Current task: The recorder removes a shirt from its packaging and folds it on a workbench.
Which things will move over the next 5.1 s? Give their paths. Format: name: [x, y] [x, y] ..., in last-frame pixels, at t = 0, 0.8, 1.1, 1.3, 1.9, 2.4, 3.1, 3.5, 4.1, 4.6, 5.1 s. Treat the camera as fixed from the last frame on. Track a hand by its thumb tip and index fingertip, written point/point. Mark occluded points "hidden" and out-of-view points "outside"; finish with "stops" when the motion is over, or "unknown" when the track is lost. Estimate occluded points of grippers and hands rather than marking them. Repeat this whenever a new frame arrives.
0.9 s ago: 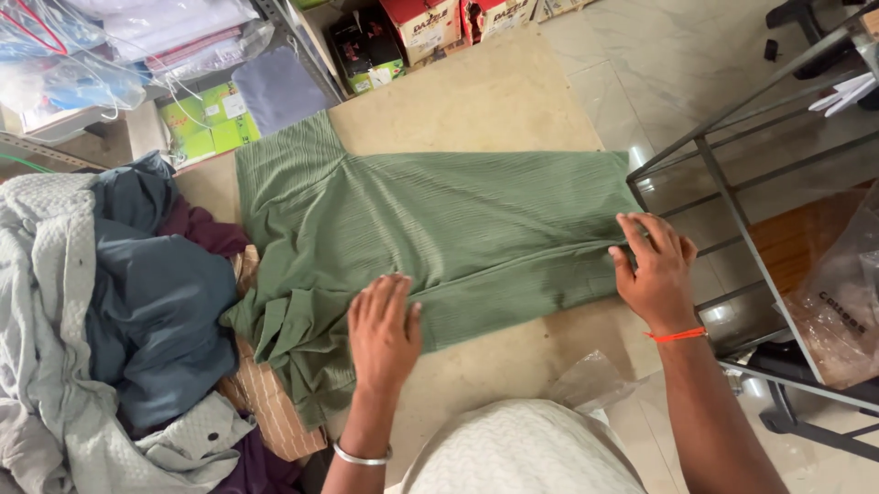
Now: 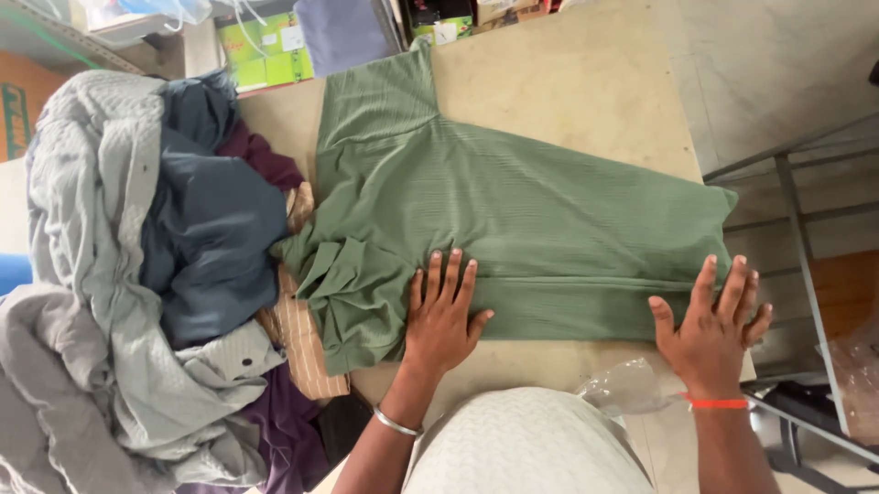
green ribbed short-sleeve shirt: [501, 233] [511, 250] [510, 261] [504, 263] [507, 250] [508, 262] [505, 256] [509, 248] [509, 227] [506, 198] [510, 200]
left hand: [486, 308]/[468, 260] [327, 277]/[316, 256] [396, 300]/[392, 265] [461, 335]/[465, 291] [408, 340]/[391, 305] [390, 290]/[354, 250] [441, 297]/[409, 258] [413, 250]/[391, 215] [349, 150]/[327, 137] [352, 128]/[337, 98] [341, 138]/[324, 113]
right hand: [652, 300]/[704, 263] [641, 311]/[684, 271] [605, 324]/[652, 266] [505, 376]/[517, 271] [465, 283]/[456, 257] [450, 272]/[460, 219] [455, 343]/[449, 292] [518, 277]/[517, 245] [638, 172]/[651, 152] [647, 156]/[648, 130] [677, 154]/[678, 132]

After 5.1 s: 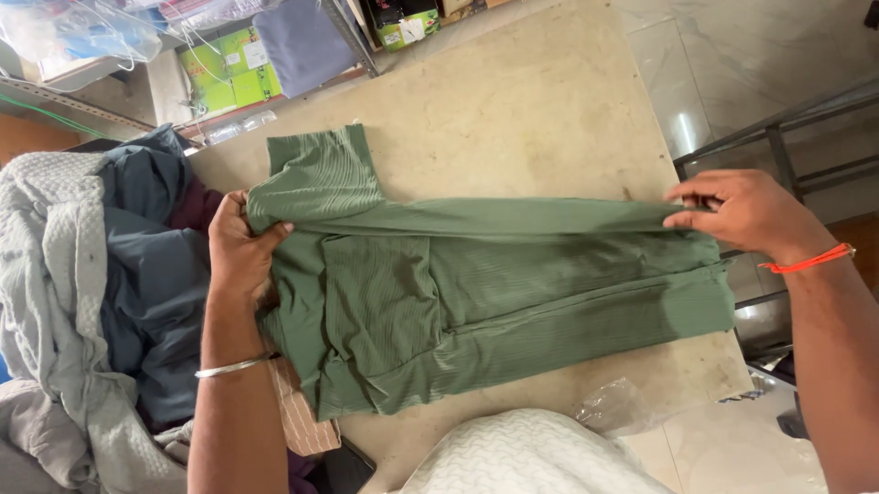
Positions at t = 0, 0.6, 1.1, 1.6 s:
green ribbed short-sleeve shirt: [488, 281] [484, 282] [488, 303] [483, 304]
left hand: [292, 222]/[267, 199] [287, 214]/[259, 193] [287, 242]/[262, 223] [286, 242]/[258, 222]
right hand: [673, 215]/[674, 188] [659, 208]/[658, 175] [651, 274]/[647, 243] [626, 264]/[616, 238]

